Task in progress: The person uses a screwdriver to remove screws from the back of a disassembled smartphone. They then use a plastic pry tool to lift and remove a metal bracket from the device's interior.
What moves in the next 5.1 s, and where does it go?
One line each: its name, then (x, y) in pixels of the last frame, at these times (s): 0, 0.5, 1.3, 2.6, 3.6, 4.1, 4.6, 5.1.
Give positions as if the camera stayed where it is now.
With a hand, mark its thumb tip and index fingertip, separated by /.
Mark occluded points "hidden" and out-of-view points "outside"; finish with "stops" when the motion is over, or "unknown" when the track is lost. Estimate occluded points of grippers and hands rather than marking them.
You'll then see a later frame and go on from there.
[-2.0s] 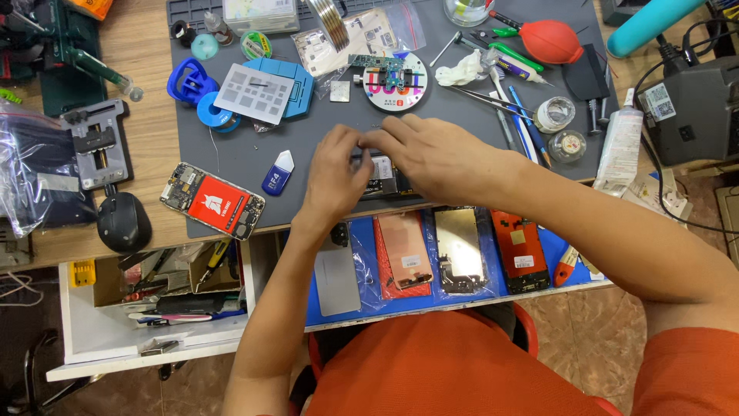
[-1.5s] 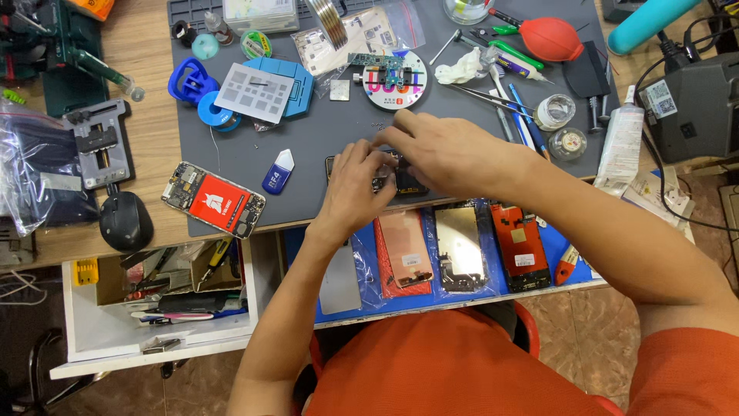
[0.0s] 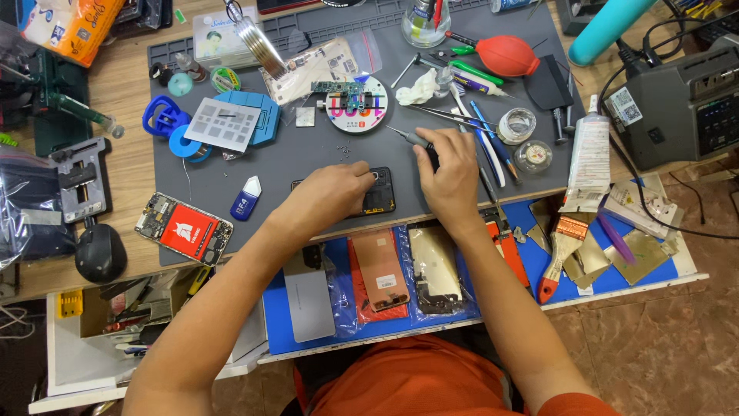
left hand: (357, 189)/(361, 189) (356, 187)/(360, 186) (345, 157)/(339, 154) (348, 145)/(332, 141) (333, 145)/(325, 141) (346, 150)/(331, 139) (347, 219)/(339, 165) (349, 226)/(338, 173)

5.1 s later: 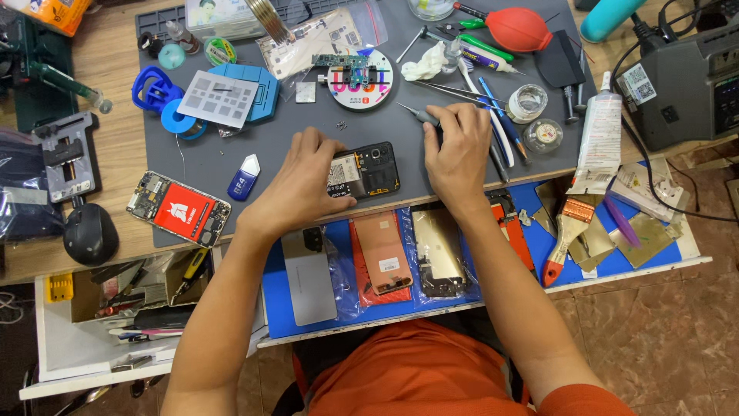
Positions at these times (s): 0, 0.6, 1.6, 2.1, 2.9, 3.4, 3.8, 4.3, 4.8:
right hand: (429, 124)/(429, 113) (416, 131)/(396, 175) (365, 138)/(372, 182) (353, 202)/(376, 210) (341, 208)/(370, 203) (391, 157)/(400, 185) (468, 100)/(467, 95) (399, 159)/(395, 215) (372, 174)/(377, 222)

